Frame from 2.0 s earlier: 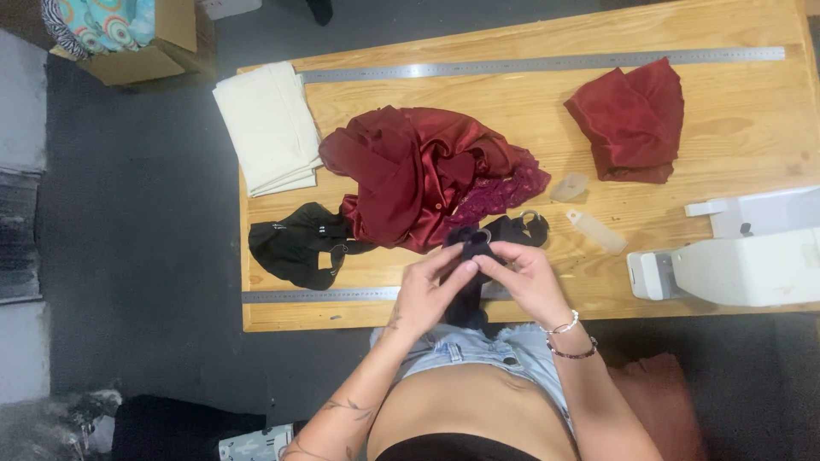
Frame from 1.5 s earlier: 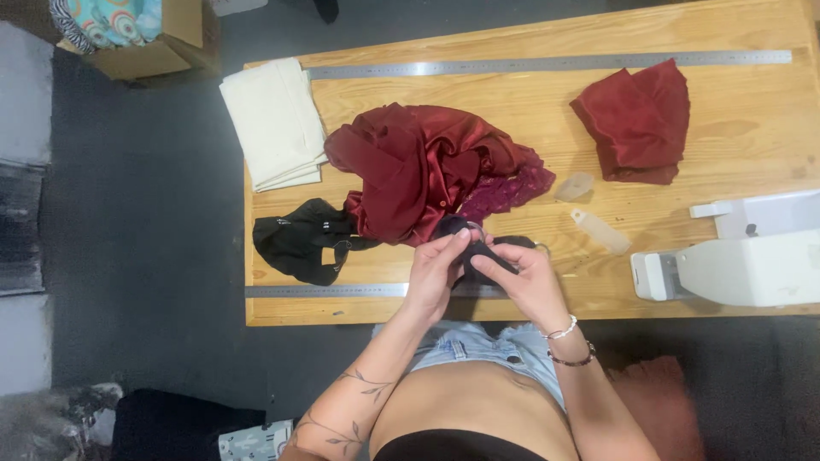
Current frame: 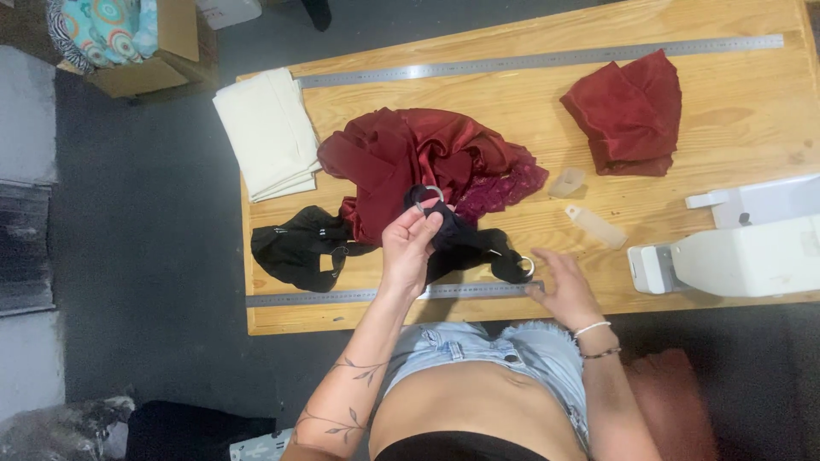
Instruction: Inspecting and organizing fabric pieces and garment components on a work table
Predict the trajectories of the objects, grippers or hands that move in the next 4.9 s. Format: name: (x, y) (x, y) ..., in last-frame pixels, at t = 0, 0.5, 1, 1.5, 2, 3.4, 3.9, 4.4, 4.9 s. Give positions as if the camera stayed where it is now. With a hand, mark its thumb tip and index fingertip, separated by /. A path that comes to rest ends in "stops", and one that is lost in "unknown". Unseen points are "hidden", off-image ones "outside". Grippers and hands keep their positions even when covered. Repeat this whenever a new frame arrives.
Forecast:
black bikini bottom with metal rings: (464, 243) (460, 250) (440, 252) (469, 242) (469, 268) (507, 286) (512, 292) (514, 287) (513, 284)
left hand: (441, 214)/(439, 200) (386, 199)/(382, 188) (350, 190)/(348, 183) (365, 189)/(364, 180) (448, 250)/(453, 226) (504, 279)/(512, 254) (507, 278)/(508, 272) (513, 273)/(505, 265) (512, 272)/(498, 267)
right hand: (526, 289)/(532, 255) (547, 293)/(552, 286) (522, 323)/(522, 292) (568, 286)/(572, 251) (510, 317)/(505, 297) (520, 299)/(525, 274) (513, 296)/(520, 259) (524, 265)/(534, 240) (517, 265)/(518, 259)

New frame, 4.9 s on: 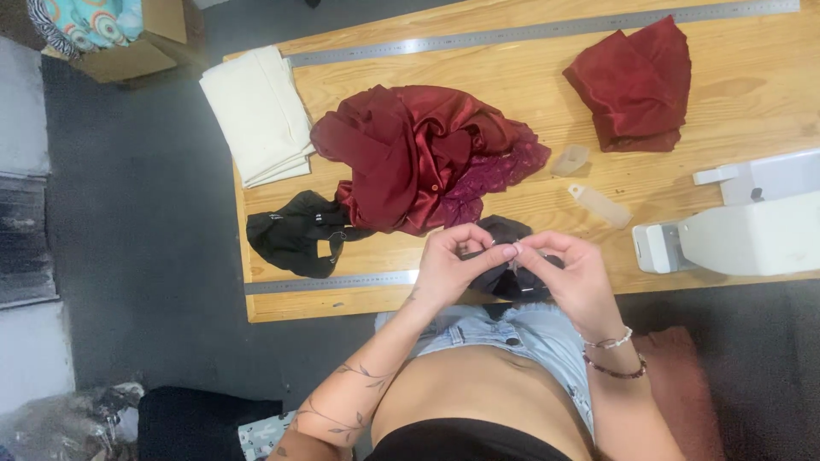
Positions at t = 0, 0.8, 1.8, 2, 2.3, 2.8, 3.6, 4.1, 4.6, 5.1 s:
black bikini bottom with metal rings: (512, 266) (516, 264) (523, 265) (523, 265) (522, 266) (490, 258) (487, 240) (486, 240) (487, 238) (477, 238)
left hand: (511, 254)/(496, 249) (512, 253)/(505, 240) (515, 257)/(508, 243) (515, 257)/(508, 244) (515, 257)/(505, 245) (483, 247)/(477, 231) (490, 241)/(485, 210) (490, 243)/(484, 211) (500, 249)/(491, 209) (503, 259)/(497, 219)
right hand: (517, 247)/(517, 241) (531, 230)/(530, 225) (543, 220)/(570, 228) (541, 219)/(569, 229) (540, 219)/(568, 230) (535, 227)/(545, 225) (586, 231)/(589, 233) (586, 231)/(593, 231) (518, 252)/(525, 254) (507, 253)/(522, 266)

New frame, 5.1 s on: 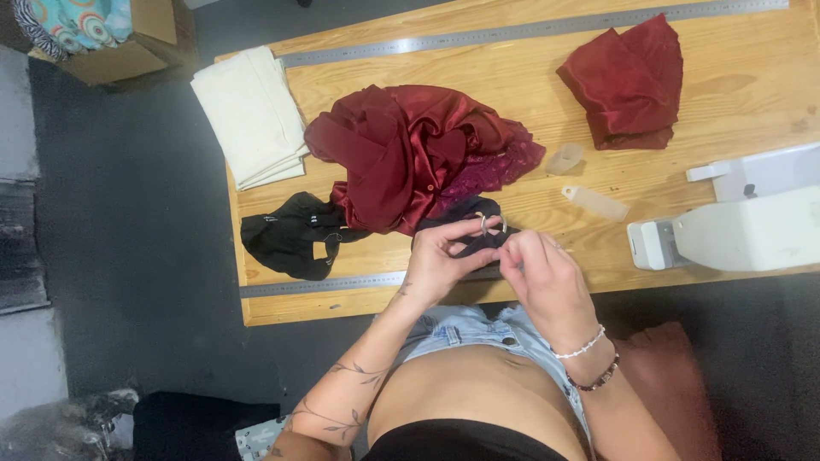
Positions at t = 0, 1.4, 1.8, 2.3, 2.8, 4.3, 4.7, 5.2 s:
black bikini bottom with metal rings: (474, 238) (478, 230) (487, 232) (500, 251) (503, 248) (471, 228) (448, 195) (459, 193)
left hand: (500, 258)/(494, 218) (495, 241)/(484, 201) (506, 255)/(499, 211) (498, 292)/(499, 263) (512, 287)/(506, 256) (449, 210)/(441, 188) (404, 190)/(375, 193) (378, 186)/(351, 146)
right hand: (504, 253)/(519, 266) (514, 252)/(515, 220) (520, 243)/(519, 228) (536, 235)/(549, 220) (536, 228)/(551, 216) (505, 246)/(506, 233) (541, 221)/(547, 199) (520, 204)/(527, 185)

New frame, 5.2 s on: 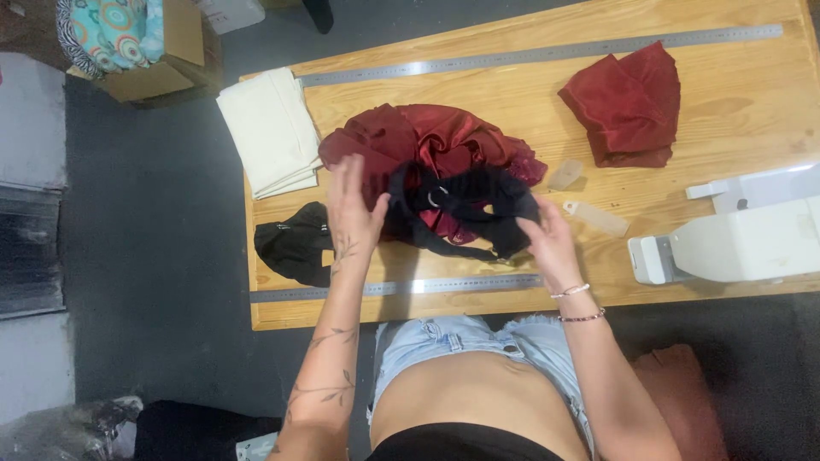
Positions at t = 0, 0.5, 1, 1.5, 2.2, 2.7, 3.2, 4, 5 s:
black bikini bottom with metal rings: (464, 205) (482, 206) (466, 207) (459, 213) (463, 208) (466, 198) (479, 225) (497, 230) (482, 249)
left hand: (387, 196)/(363, 158) (445, 199)/(452, 193) (394, 180)/(393, 179) (344, 185)/(353, 174) (317, 182)/(328, 177) (317, 175)/(326, 172) (358, 221)/(348, 210) (378, 214)/(373, 200) (463, 252)/(474, 216)
right hand: (523, 216)/(530, 198) (503, 250)/(523, 219) (522, 246)/(536, 244) (598, 228)/(605, 210) (654, 213)/(652, 185) (672, 206)/(672, 185) (663, 215)/(661, 219) (647, 228)/(652, 237) (515, 260)/(499, 250)

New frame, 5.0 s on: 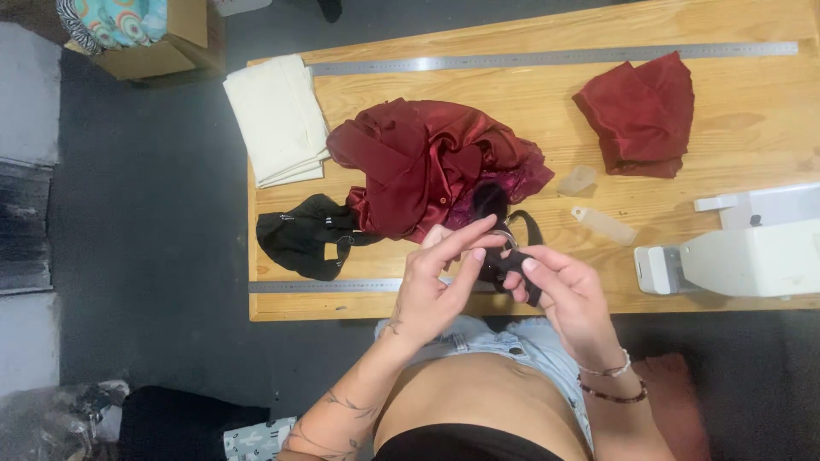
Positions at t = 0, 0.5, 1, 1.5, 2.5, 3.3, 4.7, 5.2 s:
black bikini bottom with metal rings: (500, 250) (504, 262) (509, 267) (512, 266) (508, 260) (504, 261) (497, 251) (499, 243)
left hand: (484, 251)/(498, 216) (479, 246)/(499, 228) (496, 265)/(508, 239) (506, 276)/(507, 240) (501, 269)/(502, 240) (504, 265)/(498, 245) (479, 241)/(474, 226) (486, 238)/(492, 224)
right hand: (530, 262)/(514, 251) (535, 264)/(516, 252) (545, 253)/(524, 247) (549, 247)/(530, 242) (516, 268)/(522, 251) (522, 262)/(532, 250) (506, 250)/(516, 227) (491, 277)/(479, 260)

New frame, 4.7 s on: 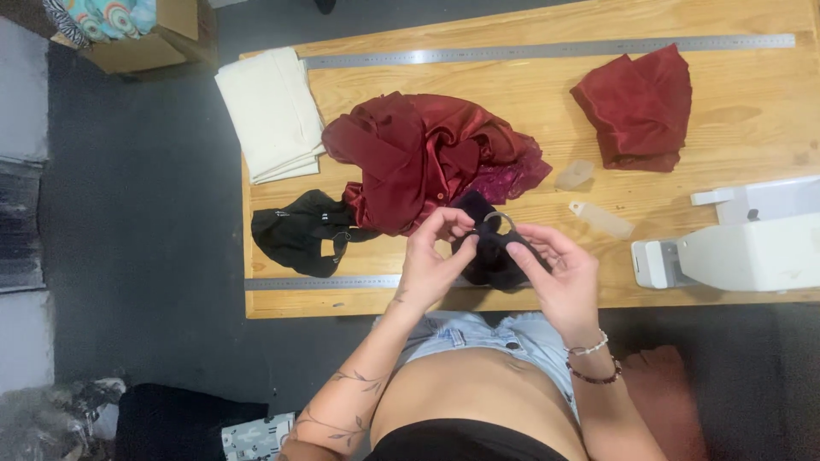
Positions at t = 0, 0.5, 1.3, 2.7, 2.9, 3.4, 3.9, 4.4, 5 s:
black bikini bottom with metal rings: (495, 248) (496, 240) (490, 244) (461, 214) (480, 222) (450, 220) (416, 206) (280, 129) (292, 112)
left hand: (476, 238)/(471, 223) (484, 235)/(489, 221) (486, 241)/(491, 243) (331, 206)/(337, 194) (359, 224)/(368, 211) (300, 224)/(293, 199) (283, 221)/(266, 203) (119, 195)/(120, 194) (189, 68)/(182, 71)
right hand: (503, 247)/(513, 224) (488, 274)/(476, 258) (510, 259)/(515, 249) (625, 227)/(646, 211) (654, 214)/(663, 200) (643, 195)/(644, 170) (560, 180)/(575, 170) (412, 43)/(417, 39) (375, 55)/(380, 59)

